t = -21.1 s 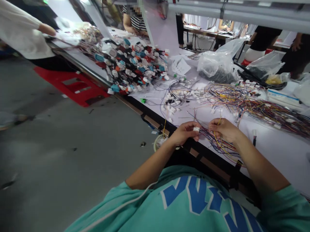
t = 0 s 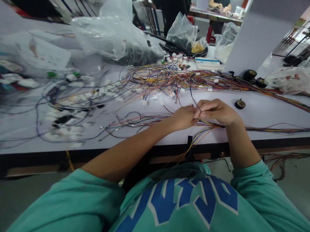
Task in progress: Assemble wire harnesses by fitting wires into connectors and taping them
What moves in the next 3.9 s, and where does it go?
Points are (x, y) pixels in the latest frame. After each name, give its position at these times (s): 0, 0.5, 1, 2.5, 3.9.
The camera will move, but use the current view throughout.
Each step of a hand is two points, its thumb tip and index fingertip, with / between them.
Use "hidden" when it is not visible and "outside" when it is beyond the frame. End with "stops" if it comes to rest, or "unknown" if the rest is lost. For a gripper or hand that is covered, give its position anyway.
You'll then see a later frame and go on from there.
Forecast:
multicolored wire harness bundle: (202, 122) (205, 123) (207, 126) stops
left hand: (196, 119)/(198, 117) (195, 120)/(195, 121) (194, 129)/(194, 128) (205, 127)/(200, 128) (206, 121)/(203, 127)
right hand: (200, 116)/(197, 119) (210, 113)/(208, 115) (216, 125)/(214, 127) (213, 126)/(212, 127) (209, 128)/(208, 128)

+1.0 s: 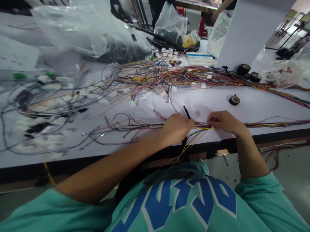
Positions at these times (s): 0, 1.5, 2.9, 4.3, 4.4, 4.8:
multicolored wire harness bundle: (202, 125) (203, 126) (202, 126) (189, 126) (187, 126) (179, 130)
left hand: (188, 128)/(189, 127) (199, 126)/(195, 127) (201, 120)/(198, 126) (166, 128)/(175, 126) (164, 132)/(171, 130) (159, 140)/(169, 131)
right hand: (211, 124)/(209, 125) (207, 125)/(207, 126) (204, 127)/(203, 127) (235, 103)/(229, 111) (218, 109)/(215, 111) (187, 114)/(189, 119)

